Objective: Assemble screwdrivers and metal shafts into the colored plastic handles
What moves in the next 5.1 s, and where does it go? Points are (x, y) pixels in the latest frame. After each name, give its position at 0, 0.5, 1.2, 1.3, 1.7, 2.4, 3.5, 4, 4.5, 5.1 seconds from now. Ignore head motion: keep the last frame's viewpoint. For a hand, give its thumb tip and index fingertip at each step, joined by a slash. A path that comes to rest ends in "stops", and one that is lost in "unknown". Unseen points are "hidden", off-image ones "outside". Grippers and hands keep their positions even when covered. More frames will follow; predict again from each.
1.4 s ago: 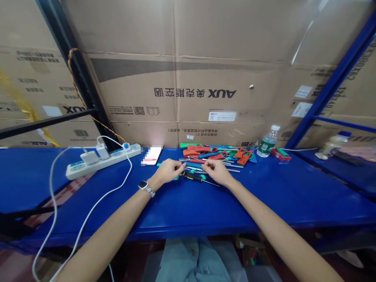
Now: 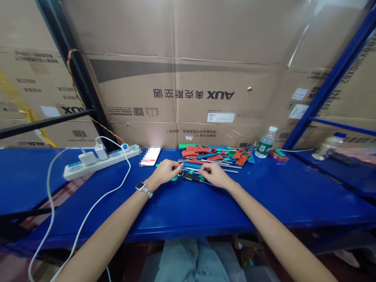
black and yellow screwdriver: (196, 179) (196, 179) (192, 177) (192, 177) (192, 178) (195, 170) (208, 156) (205, 157) (208, 157) (189, 147)
left hand: (184, 164)/(175, 175) (184, 164)/(175, 175) (184, 165)/(175, 176) (184, 165)/(174, 175) (184, 165)/(174, 175) (182, 161)/(175, 170) (185, 166)/(184, 165) (186, 167)/(185, 165) (188, 168)/(189, 163) (187, 170)/(189, 164)
right hand: (198, 172)/(203, 176) (198, 172)/(202, 177) (193, 180)/(198, 179) (193, 180)/(198, 179) (194, 180)/(198, 178) (195, 173)/(200, 174) (206, 154)/(209, 159) (203, 157)/(207, 161) (203, 159)/(208, 158) (186, 148)/(191, 148)

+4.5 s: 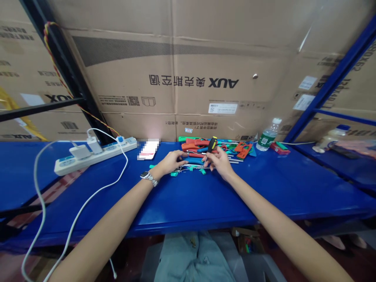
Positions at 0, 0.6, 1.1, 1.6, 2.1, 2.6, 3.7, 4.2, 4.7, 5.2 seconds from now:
black and yellow screwdriver: (210, 150) (191, 139) (187, 143) (186, 144) (185, 144) (183, 144) (185, 140) stops
blue plastic handle with metal shaft: (197, 161) (192, 160) (189, 161) (189, 162) (190, 162) (193, 162) (188, 161) stops
left hand: (188, 162)/(189, 157) (186, 164)/(189, 157) (187, 165)/(188, 162) (188, 165)/(189, 162) (187, 165)/(188, 162) (188, 165)/(186, 163) (192, 134)/(187, 134) (188, 134)/(191, 132) (188, 135)/(188, 132) (193, 138)/(185, 136)
right hand: (204, 152)/(209, 152) (186, 140)/(191, 140) (182, 145)/(186, 145) (182, 147)/(185, 147) (177, 145)/(186, 145) (178, 149)/(182, 149) (179, 147)/(183, 145) (179, 146)/(183, 149) (180, 147)/(186, 150) (182, 146)/(186, 147)

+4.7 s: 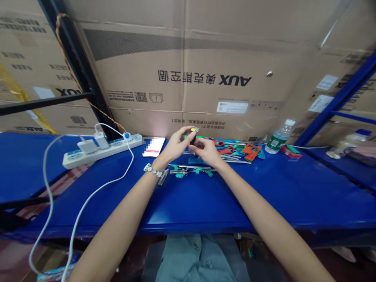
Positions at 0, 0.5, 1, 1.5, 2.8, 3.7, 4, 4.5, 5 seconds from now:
left hand: (196, 133)/(196, 131) (200, 137)/(192, 134) (200, 136)/(190, 137) (196, 134)/(196, 131) (199, 134)/(190, 135) (195, 132)/(198, 128) (195, 132)/(192, 130) (194, 136)/(192, 133) (193, 133)/(195, 133)

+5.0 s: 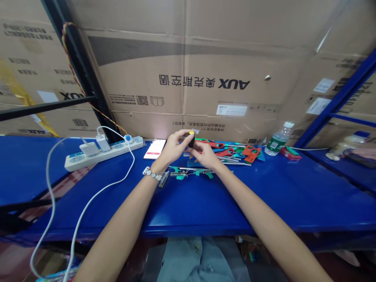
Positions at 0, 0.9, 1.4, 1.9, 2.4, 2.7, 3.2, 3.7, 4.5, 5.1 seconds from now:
black and yellow screwdriver: (191, 143) (191, 141) (190, 141) (190, 141) (202, 141) (209, 144) (207, 146) (205, 146) (207, 144) (215, 163)
left hand: (193, 135)/(195, 136) (194, 137)/(190, 135) (196, 136)/(189, 133) (197, 138)/(189, 136) (188, 159)/(187, 160) (193, 160)/(190, 160) (189, 159)/(187, 163) (187, 159)/(185, 162) (186, 158)/(186, 162) (194, 164)/(196, 162)
right hand: (185, 150)/(187, 150) (185, 146)/(190, 149) (183, 145)/(193, 146) (183, 149)/(189, 150) (194, 140)/(197, 144) (201, 142)/(204, 147) (199, 143)/(202, 148) (198, 145)/(201, 149) (199, 141)/(202, 148) (204, 170)/(208, 170)

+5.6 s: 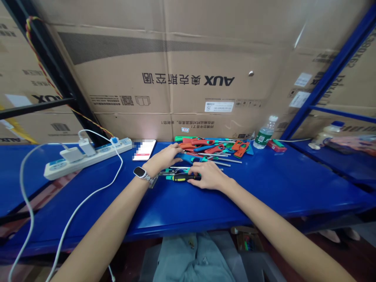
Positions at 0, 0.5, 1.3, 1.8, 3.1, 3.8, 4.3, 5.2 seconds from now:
blue plastic handle with metal shaft: (194, 159) (200, 147) (189, 157) (187, 163) (188, 163) (185, 177) (203, 160) (193, 163)
small green plastic collar: (204, 160) (206, 145) (189, 140) (178, 141) (177, 139) (177, 150) (177, 157) hidden
left hand: (181, 159)/(185, 154) (183, 153)/(183, 147) (179, 137)/(179, 142) (182, 137)/(184, 145) (176, 134)/(178, 138) (163, 126)/(166, 136) (181, 160)/(181, 159) (195, 151)/(190, 152)
right hand: (190, 181)/(190, 177) (198, 143)/(199, 152) (181, 136)/(186, 144) (174, 146)/(178, 151) (179, 149)/(176, 156) (171, 159)/(174, 165) (193, 144)/(192, 148) (189, 157)/(184, 143)

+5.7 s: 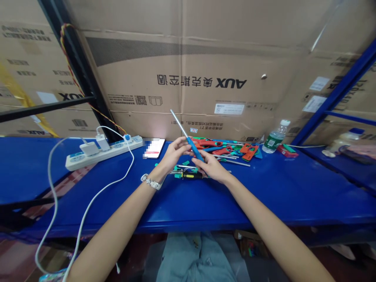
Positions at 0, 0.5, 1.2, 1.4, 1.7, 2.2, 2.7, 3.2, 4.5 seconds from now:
left hand: (192, 145)/(192, 138) (195, 147)/(197, 140) (197, 152)/(196, 141) (197, 155)/(195, 142) (195, 154)/(194, 141) (199, 153)/(196, 147) (193, 147)/(192, 146) (194, 148)/(193, 142) (193, 143)/(189, 134)
right hand: (191, 159)/(189, 154) (195, 159)/(192, 154) (194, 159)/(193, 155) (192, 157)/(192, 155) (194, 157)/(191, 155) (195, 156)/(192, 158) (192, 152)/(188, 150) (193, 152)/(191, 153) (199, 149)/(199, 151)

